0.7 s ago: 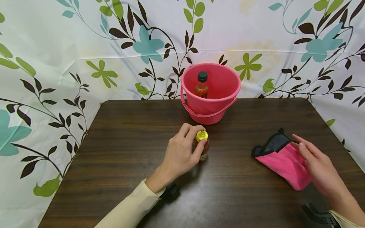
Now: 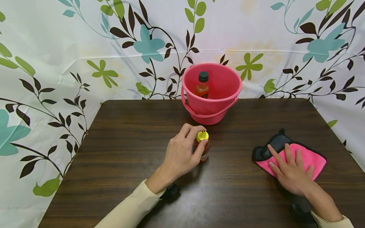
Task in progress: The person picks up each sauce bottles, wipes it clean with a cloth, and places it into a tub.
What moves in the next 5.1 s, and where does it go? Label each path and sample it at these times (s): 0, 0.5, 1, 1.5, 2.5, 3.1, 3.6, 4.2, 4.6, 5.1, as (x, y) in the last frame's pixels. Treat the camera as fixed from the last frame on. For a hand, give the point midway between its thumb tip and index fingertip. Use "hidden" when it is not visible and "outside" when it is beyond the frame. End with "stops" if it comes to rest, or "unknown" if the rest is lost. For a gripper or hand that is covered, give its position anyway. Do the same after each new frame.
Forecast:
left hand: (200, 136) (200, 137) (201, 136) (204, 136) (207, 140) (208, 141) (207, 138) (203, 134) (201, 134) (200, 135)

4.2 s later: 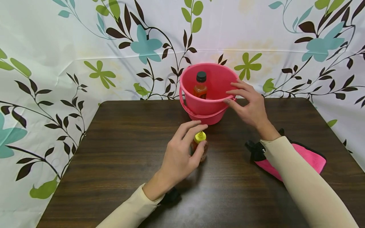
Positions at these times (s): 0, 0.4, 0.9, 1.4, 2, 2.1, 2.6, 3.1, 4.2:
sauce bottle with yellow cap: (201, 149) (200, 148) (199, 148) (196, 148) (196, 129) (197, 124) (196, 108) (199, 90) (209, 74)
left hand: (200, 135) (198, 136) (197, 136) (194, 130) (194, 107) (194, 101) (192, 82) (196, 58) (208, 37)

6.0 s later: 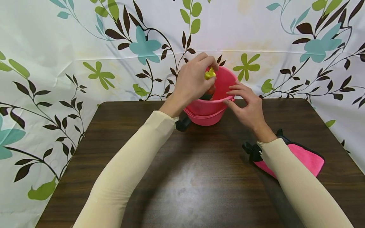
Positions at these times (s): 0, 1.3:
left hand: (210, 73) (207, 85)

